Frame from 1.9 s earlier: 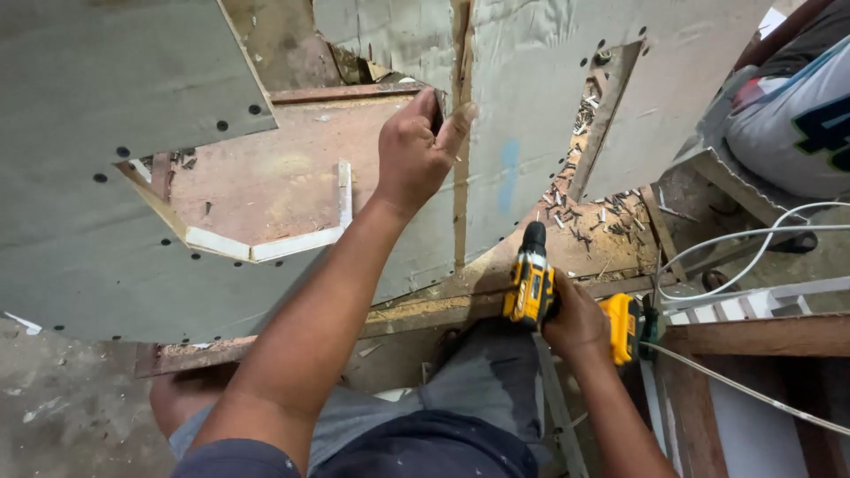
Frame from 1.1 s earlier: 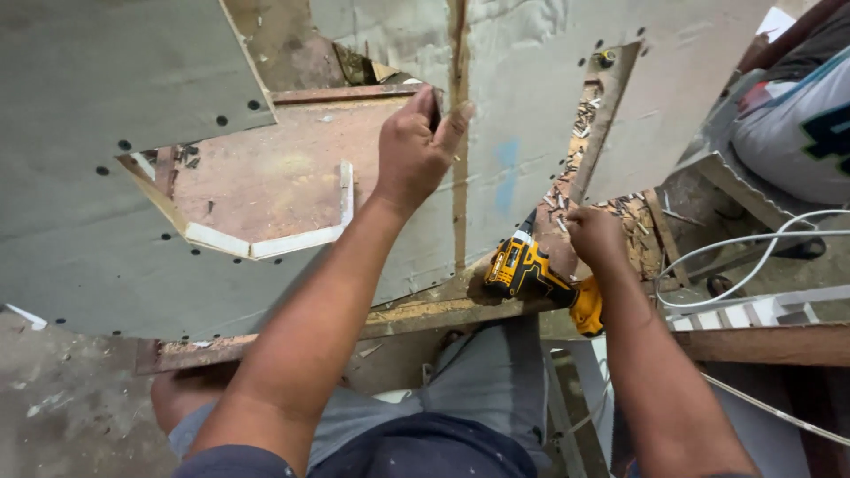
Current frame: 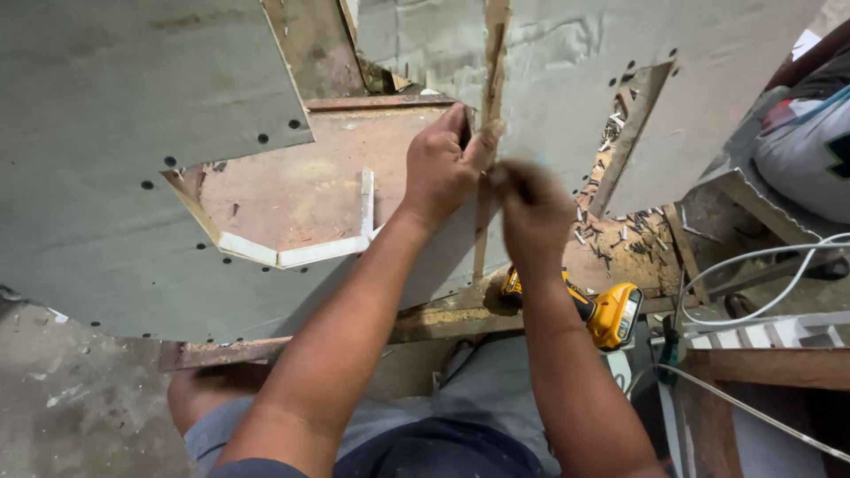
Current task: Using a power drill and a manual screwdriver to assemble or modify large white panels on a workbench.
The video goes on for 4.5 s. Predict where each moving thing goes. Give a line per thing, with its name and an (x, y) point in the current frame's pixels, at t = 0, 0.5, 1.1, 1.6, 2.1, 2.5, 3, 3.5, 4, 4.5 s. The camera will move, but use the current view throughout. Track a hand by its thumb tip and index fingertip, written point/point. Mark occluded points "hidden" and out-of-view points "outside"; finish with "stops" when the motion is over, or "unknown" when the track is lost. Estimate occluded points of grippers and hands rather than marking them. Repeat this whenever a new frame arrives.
large white cut-out panel: (515, 149) (517, 153) (518, 158) (519, 159) (517, 158) (516, 155) (518, 155) (512, 156) (514, 157) (512, 166)
left hand: (500, 129)/(474, 129) (499, 130)/(477, 134) (503, 131)/(478, 139) (506, 130)/(480, 140) (503, 130)/(479, 136) (502, 128)/(478, 134) (505, 127)/(478, 134) (500, 121)/(486, 127) (499, 120)/(470, 104) (492, 125)/(482, 121)
right hand: (497, 172)/(501, 165) (497, 179)/(500, 176) (489, 178)/(492, 196) (494, 175)/(493, 205) (485, 178)/(489, 201) (490, 172)/(487, 199) (484, 180)/(488, 194) (481, 181)/(482, 193) (497, 169)/(485, 202) (480, 189)/(478, 221)

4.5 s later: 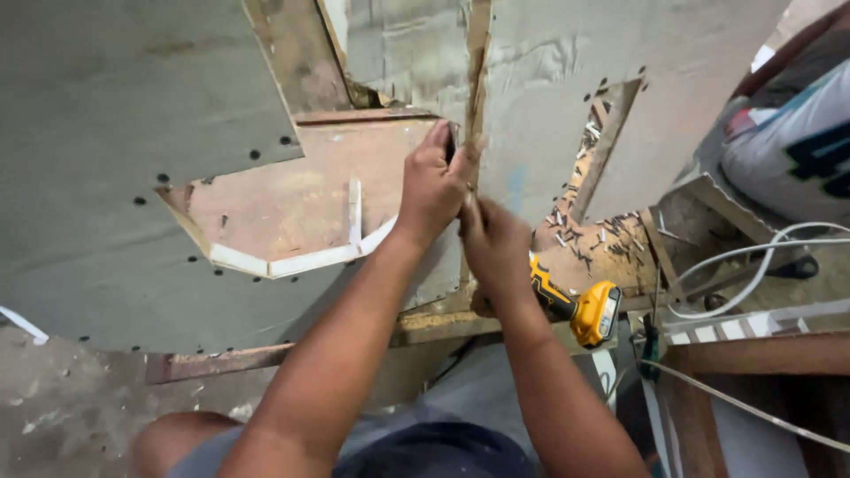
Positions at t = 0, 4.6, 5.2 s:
yellow and black cordless drill: (555, 299) (555, 299) (552, 281)
left hand: (476, 137)/(467, 134) (481, 135)/(464, 157) (472, 123)/(463, 126)
right hand: (467, 198)/(466, 228) (550, 359)/(577, 316) (532, 308)/(533, 284)

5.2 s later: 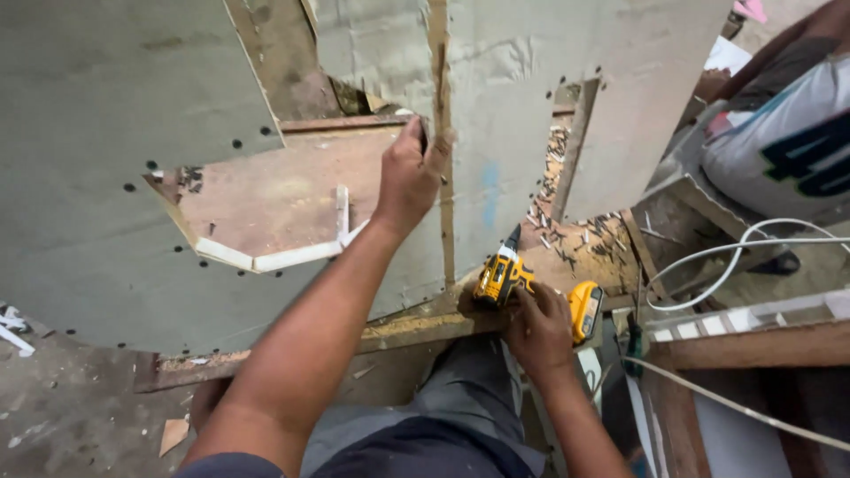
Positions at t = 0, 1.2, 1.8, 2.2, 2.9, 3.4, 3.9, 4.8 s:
large white cut-out panel: (465, 186) (443, 167) (458, 229) (457, 253) (463, 252) (464, 253) (448, 256) (455, 260)
green-handled screwdriver: (635, 331) hidden (540, 386) (519, 356) (513, 315) (514, 312) (604, 391) (549, 416)
left hand: (451, 132)/(443, 135) (407, 101)/(406, 128) (435, 179)/(425, 191) (433, 209)/(418, 238) (439, 214)/(423, 244) (440, 215)/(433, 242) (422, 216)/(404, 246) (430, 221)/(412, 249)
right hand: (517, 311)/(518, 288) (604, 338)/(594, 306) (544, 425)/(541, 365) (525, 390)/(526, 345) (532, 343)/(521, 314) (531, 340)/(518, 311) (581, 387)/(585, 394) (544, 431)/(562, 400)

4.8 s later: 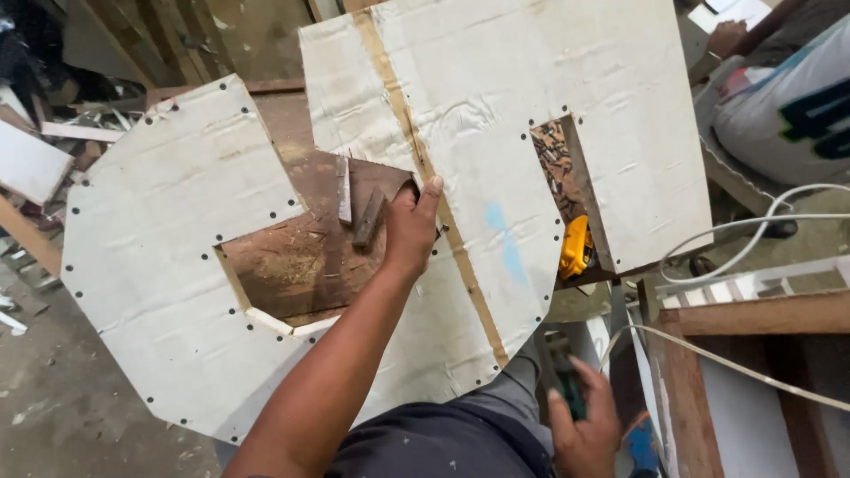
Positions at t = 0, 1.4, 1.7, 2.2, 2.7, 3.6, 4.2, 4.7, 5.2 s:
green-handled screwdriver: (562, 378) (528, 273) (523, 272) (495, 266) (497, 261) (492, 259) (505, 255) (496, 250) (498, 250)
left hand: (437, 180)/(418, 211) (451, 179)/(441, 209) (450, 179)/(441, 210) (449, 178)/(454, 188) (450, 178)/(447, 181) (448, 178)/(443, 186) (445, 173)/(431, 182) (448, 176)/(431, 186) (451, 178)/(439, 187)
right hand: (557, 393)/(575, 362) (558, 311)/(550, 279) (553, 306)/(540, 285) (534, 294)/(513, 287) (499, 292)/(536, 269) (529, 305)/(518, 274) (564, 302)/(528, 278) (530, 300)/(520, 262) (507, 291)/(530, 254)

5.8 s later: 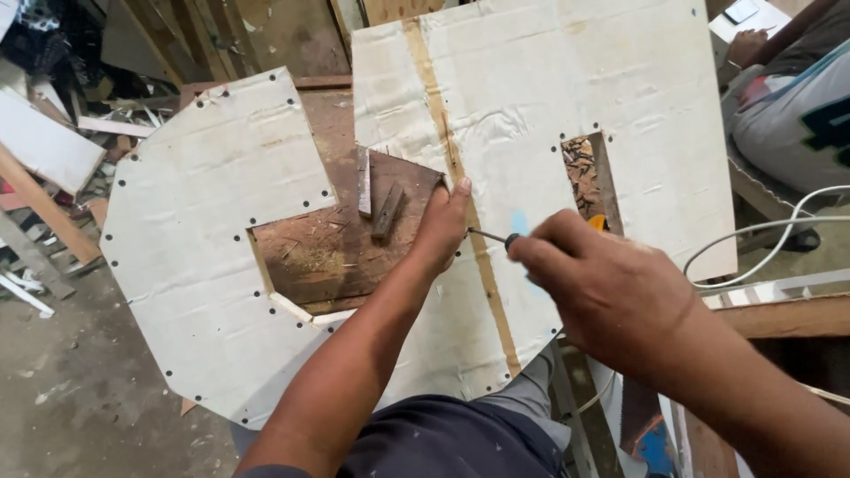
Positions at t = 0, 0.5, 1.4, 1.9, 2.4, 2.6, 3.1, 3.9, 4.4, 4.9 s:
large white cut-out panel: (487, 220) (487, 219) (485, 219) (484, 218) (485, 217) (485, 216) (487, 217) (484, 216) (483, 208) (481, 190)
green-handled screwdriver: (510, 242) (515, 236) (505, 239) (507, 239) (503, 235) (504, 236) (504, 251) (534, 268) (511, 261) (488, 258)
left hand: (465, 176)/(460, 185) (465, 175)/(463, 186) (464, 175)/(459, 187) (462, 175)/(459, 184) (463, 175)/(460, 186) (462, 175)/(461, 182) (466, 175)/(463, 184) (457, 182)/(452, 182) (456, 185)/(453, 186) (445, 183)/(448, 187)
right hand: (530, 282)/(520, 242) (519, 273)/(533, 227) (517, 277)/(529, 245) (520, 281)/(523, 235) (529, 256)/(515, 244) (496, 276)/(537, 242) (482, 278)/(532, 264) (523, 318)/(462, 287) (493, 289)/(434, 233) (482, 251)/(435, 246)

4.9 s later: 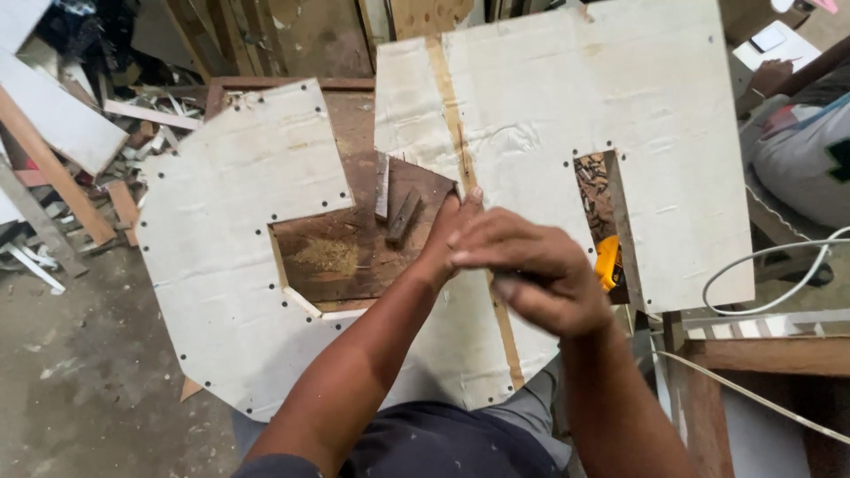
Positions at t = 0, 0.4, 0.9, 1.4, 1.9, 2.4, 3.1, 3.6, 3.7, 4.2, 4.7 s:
large white cut-out panel: (499, 202) (498, 226) (496, 228) (494, 217) (498, 229) (497, 229) (499, 231) stops
green-handled screwdriver: (511, 275) (510, 247) (500, 255) (490, 251) (513, 264) (493, 258) (505, 254) (541, 254) (536, 262) (509, 267) (496, 275)
left hand: (465, 193)/(466, 196) (474, 191)/(468, 195) (475, 193)/(467, 192) stops
right hand: (506, 268)/(460, 259) (563, 253)/(552, 213) (541, 263)/(533, 221) (528, 267)/(502, 242) (548, 260)/(520, 222) (548, 274)/(529, 236) (548, 234)/(531, 185) (623, 243)/(577, 203) (615, 245)/(559, 227) (552, 291)/(534, 258) (514, 348)/(480, 355)

